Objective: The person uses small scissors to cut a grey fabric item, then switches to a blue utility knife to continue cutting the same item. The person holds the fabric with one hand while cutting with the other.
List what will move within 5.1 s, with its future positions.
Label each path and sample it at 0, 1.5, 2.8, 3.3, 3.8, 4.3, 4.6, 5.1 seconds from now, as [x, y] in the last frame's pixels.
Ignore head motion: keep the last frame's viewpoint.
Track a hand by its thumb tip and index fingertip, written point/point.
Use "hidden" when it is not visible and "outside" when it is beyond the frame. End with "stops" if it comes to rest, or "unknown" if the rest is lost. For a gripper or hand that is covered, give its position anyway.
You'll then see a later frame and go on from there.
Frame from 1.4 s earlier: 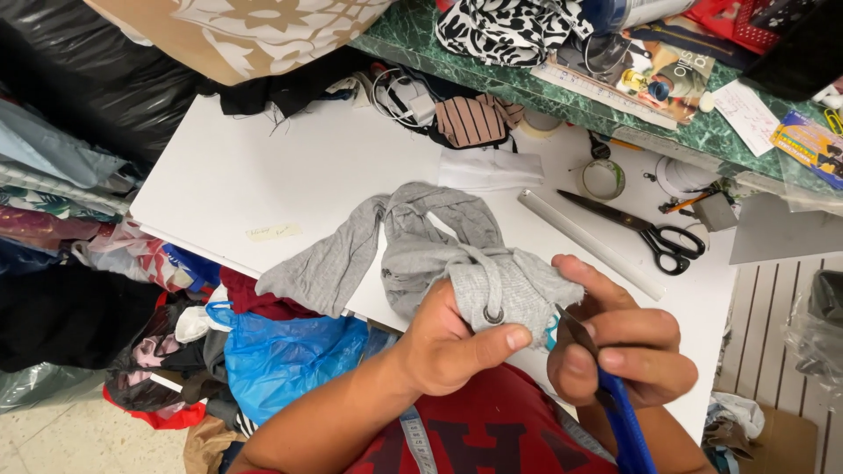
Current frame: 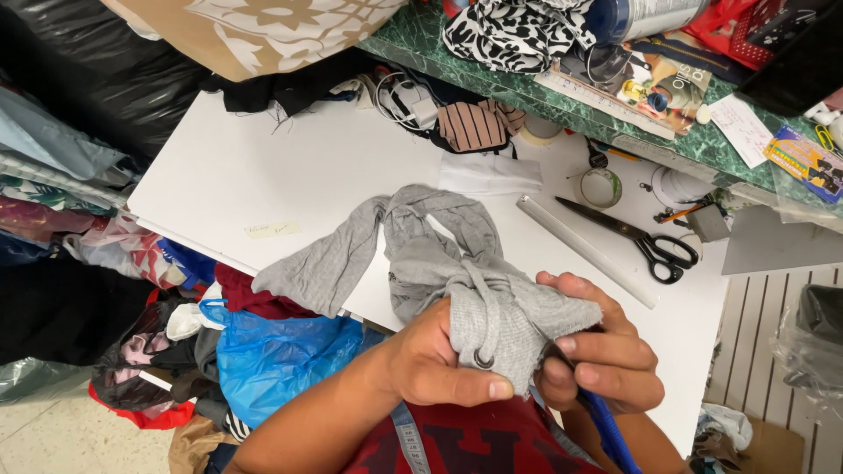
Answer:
grey fabric garment: [448, 263] [413, 256] [418, 247] [416, 247] [412, 246] [413, 243] [419, 239] [422, 243]
blue utility knife: [602, 421] [625, 332] [575, 336] [586, 337] [583, 326] [607, 339] [606, 401] [586, 387]
left hand: [505, 388]/[515, 371] [438, 277]/[439, 243] [455, 254]/[448, 228] [393, 257]/[435, 230] [473, 298]/[470, 264] [487, 290]/[488, 277] [496, 280]/[508, 260] [508, 305]/[525, 267]
right hand: [561, 369]/[587, 374] [553, 270]/[567, 270] [481, 289]/[514, 292] [504, 278]/[535, 286] [503, 272]/[532, 280] [521, 273]/[552, 279] [555, 355]/[523, 332] [533, 329]/[558, 320]

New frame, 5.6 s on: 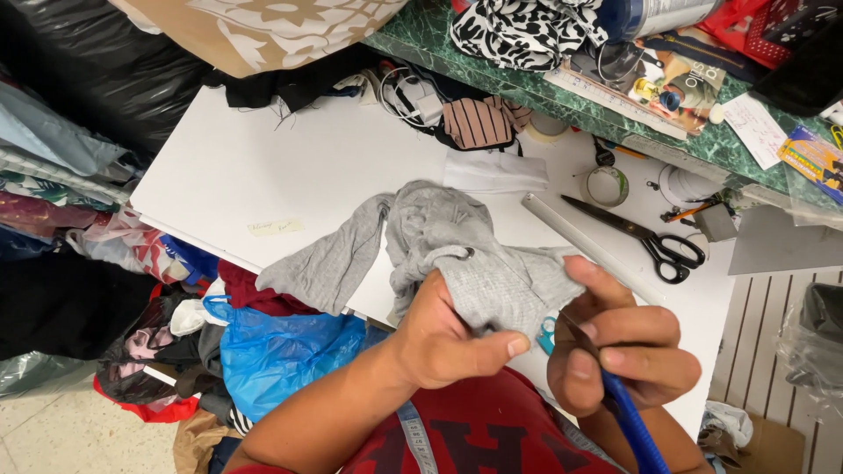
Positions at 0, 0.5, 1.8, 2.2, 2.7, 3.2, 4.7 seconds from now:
grey fabric garment: [441, 248] [440, 248] [425, 240] stops
blue utility knife: [624, 411] [607, 404] [586, 305] [581, 319] [589, 387] [595, 385] [640, 370]
left hand: [522, 338]/[527, 321] [527, 351]/[547, 298] [506, 320]/[487, 310] [486, 278]/[481, 284] [499, 282]/[508, 279] [525, 301]/[528, 301] [500, 327]/[482, 334]
right hand: [594, 356]/[613, 356] [569, 345]/[594, 348] [502, 274]/[518, 246] [484, 263]/[519, 255] [541, 322]/[539, 313] [555, 312]/[589, 318] [600, 319]/[616, 294]

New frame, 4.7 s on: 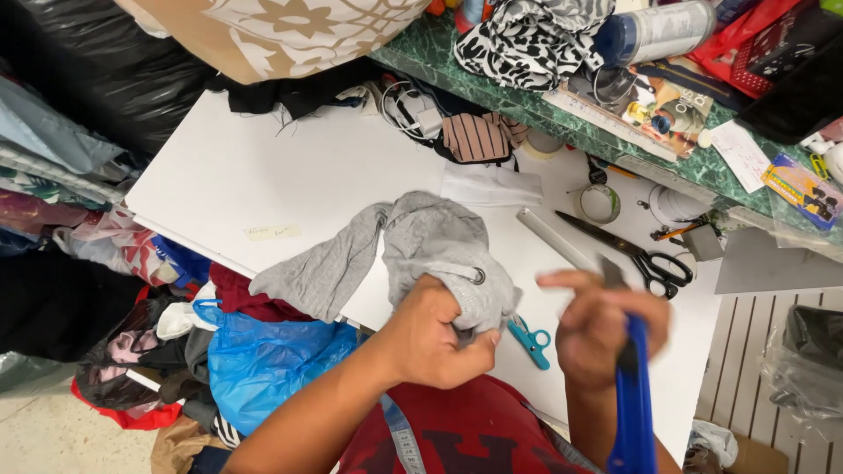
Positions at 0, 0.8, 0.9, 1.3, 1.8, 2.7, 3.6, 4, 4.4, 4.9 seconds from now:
grey fabric garment: [424, 250] [418, 251] [423, 250] [426, 254] [428, 253] [437, 255] [440, 263] [443, 261] [425, 250] [426, 248]
blue utility knife: [631, 382] [631, 396] [609, 408] [585, 387] [580, 391] [615, 401] [603, 405] [643, 429] [613, 329] [648, 373]
left hand: [495, 336]/[478, 343] [487, 295]/[494, 295] [493, 289]/[498, 290] [522, 297]/[521, 313] [523, 297]/[536, 288] [537, 328]/[532, 344] [533, 351]/[547, 358] [518, 359]/[519, 359] [519, 299]/[494, 319] [494, 281]/[488, 287]
right hand: [593, 331]/[608, 307] [561, 347]/[531, 322] [554, 345]/[532, 324] [549, 321]/[574, 322] [555, 329]/[575, 333] [577, 345]/[608, 349] [575, 359]/[601, 366] [637, 387]/[642, 372] [509, 288]/[536, 287] [577, 325]/[546, 294]

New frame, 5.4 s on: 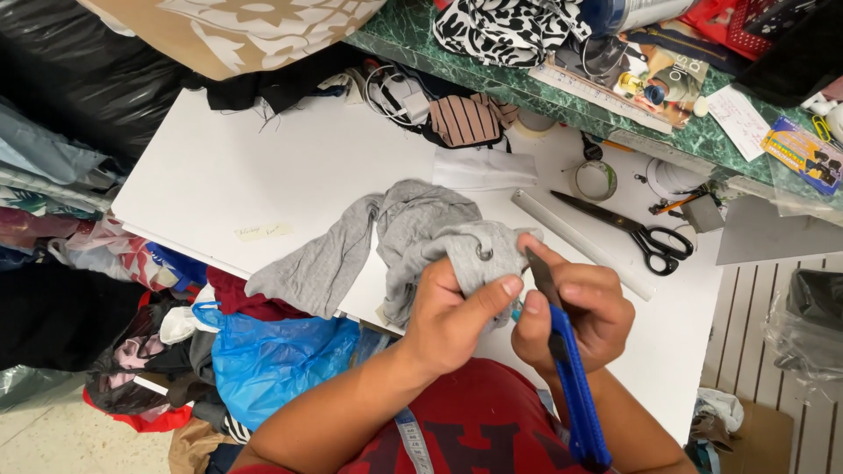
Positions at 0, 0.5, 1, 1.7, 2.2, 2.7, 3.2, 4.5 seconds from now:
grey fabric garment: [424, 241] [427, 241] [432, 241] [441, 250] [449, 253] [447, 255] [456, 256] [415, 250]
blue utility knife: [570, 362] [574, 369] [581, 376] [606, 382] [629, 398] [612, 388] [630, 399] [562, 314]
left hand: [515, 271]/[505, 289] [516, 290]/[523, 292] [533, 297]/[528, 316] [545, 331]/[553, 328] [537, 352]/[532, 352] [543, 360]/[548, 354] [530, 393]/[530, 394] [463, 290]/[444, 309]
right hand: [532, 292]/[567, 290] [536, 307]/[567, 314] [540, 311]/[568, 320] [577, 329]/[610, 335] [611, 351]/[634, 353] [580, 330]/[613, 337] [611, 355]/[629, 355] [478, 275]/[499, 272]

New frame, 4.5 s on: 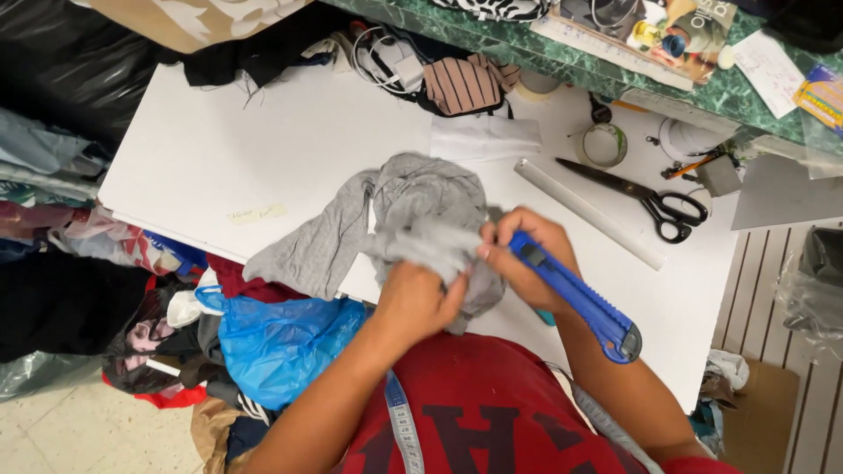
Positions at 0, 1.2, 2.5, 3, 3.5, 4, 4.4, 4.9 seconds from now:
grey fabric garment: [415, 226] [415, 223] [437, 225] [443, 232] [445, 239] [445, 235] [422, 221] [426, 230]
blue utility knife: [570, 290] [598, 324] [624, 379] [632, 385] [653, 396] [661, 396] [591, 247] [620, 222]
left hand: [466, 267]/[447, 287] [500, 273]/[506, 255] [543, 296]/[560, 274] [551, 318]/[565, 305] [537, 350]/[564, 299] [527, 351]/[520, 342] [518, 304]/[515, 297] [434, 327]/[436, 326]
right hand: [481, 251]/[503, 246] [510, 254]/[528, 241] [608, 326]/[623, 328] [596, 323]/[619, 323] [616, 347]/[639, 348] [623, 340]/[642, 341] [506, 230]/[519, 218] [508, 196]/[542, 196]

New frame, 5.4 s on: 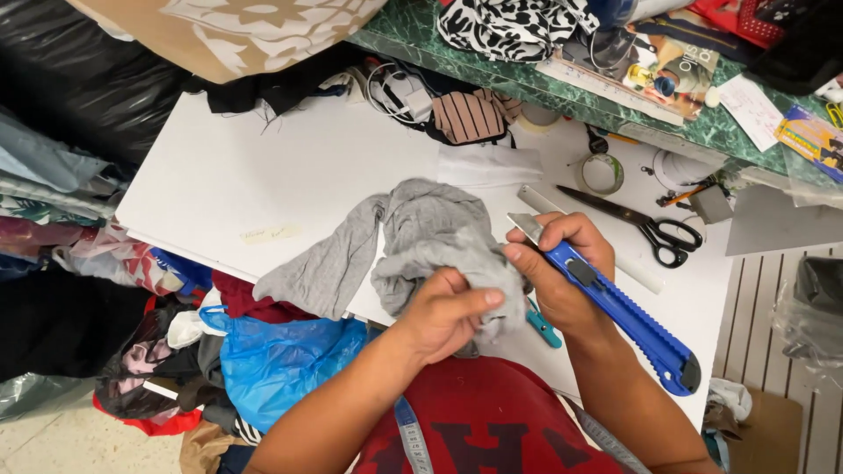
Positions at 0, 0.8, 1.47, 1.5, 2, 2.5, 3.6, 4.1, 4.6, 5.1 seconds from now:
grey fabric garment: [424, 246] [439, 242] [442, 249] [442, 249] [456, 256] [457, 259] [429, 243] [434, 239] [450, 249] [472, 255]
blue utility knife: [613, 303] [626, 390] [610, 383] [609, 383] [641, 404] [649, 412] [650, 303] [636, 386] [629, 388] [663, 414]
left hand: [499, 296]/[504, 279] [517, 283]/[526, 262] [538, 306]/[540, 312] [538, 307]/[533, 316] [543, 356]/[549, 342] [528, 371]/[523, 362] [495, 281]/[491, 269] [524, 259]/[519, 258] [588, 301]/[574, 318] [577, 343]/[577, 332]
right hand: [509, 248]/[548, 249] [576, 332]/[554, 317] [557, 319]/[582, 320] [560, 323]/[582, 323] [598, 353]/[622, 352] [624, 370]/[644, 362] [536, 267]/[559, 260] [565, 314]/[548, 291] [580, 315]/[617, 322] [646, 370]/[669, 366]

